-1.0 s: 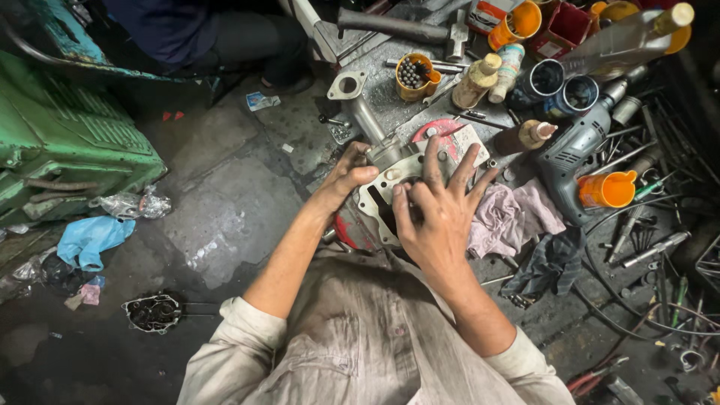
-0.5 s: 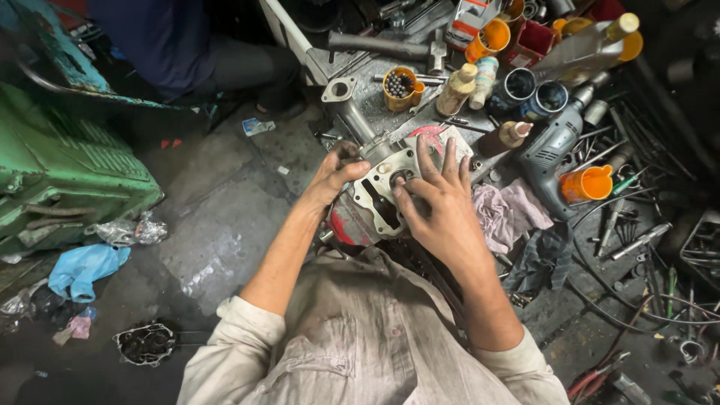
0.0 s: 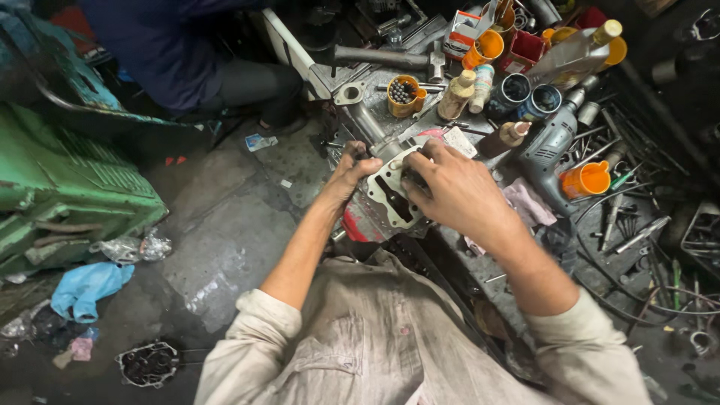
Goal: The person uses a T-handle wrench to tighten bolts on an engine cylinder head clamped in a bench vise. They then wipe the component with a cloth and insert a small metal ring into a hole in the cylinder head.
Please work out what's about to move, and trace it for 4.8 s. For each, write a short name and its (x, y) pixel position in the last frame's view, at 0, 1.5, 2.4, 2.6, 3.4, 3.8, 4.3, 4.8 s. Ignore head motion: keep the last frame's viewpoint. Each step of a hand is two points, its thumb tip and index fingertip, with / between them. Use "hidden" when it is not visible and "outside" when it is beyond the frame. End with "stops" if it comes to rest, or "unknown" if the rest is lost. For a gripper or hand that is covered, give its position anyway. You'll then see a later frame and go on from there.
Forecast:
pink cloth rag: (524, 207) (524, 207) (524, 207) (524, 207) (524, 207) (524, 207) (500, 210) (509, 213)
small metal engine valve: hidden (542, 222) (501, 184) (503, 177) (519, 181) (513, 185) hidden hidden
left hand: (375, 165)/(369, 147) (359, 183)/(350, 166) (328, 185)/(315, 176) (334, 187)/(312, 183) (360, 193)/(334, 188) (359, 195)/(333, 183) (365, 200)/(341, 181) (401, 302)/(395, 289)
right hand: (409, 185)/(418, 165) (531, 229)/(534, 219) (496, 193)/(506, 179) (499, 185)/(509, 171) (511, 184)/(512, 178) (500, 172)/(506, 168) (507, 232)/(514, 216) (493, 243)/(505, 224)

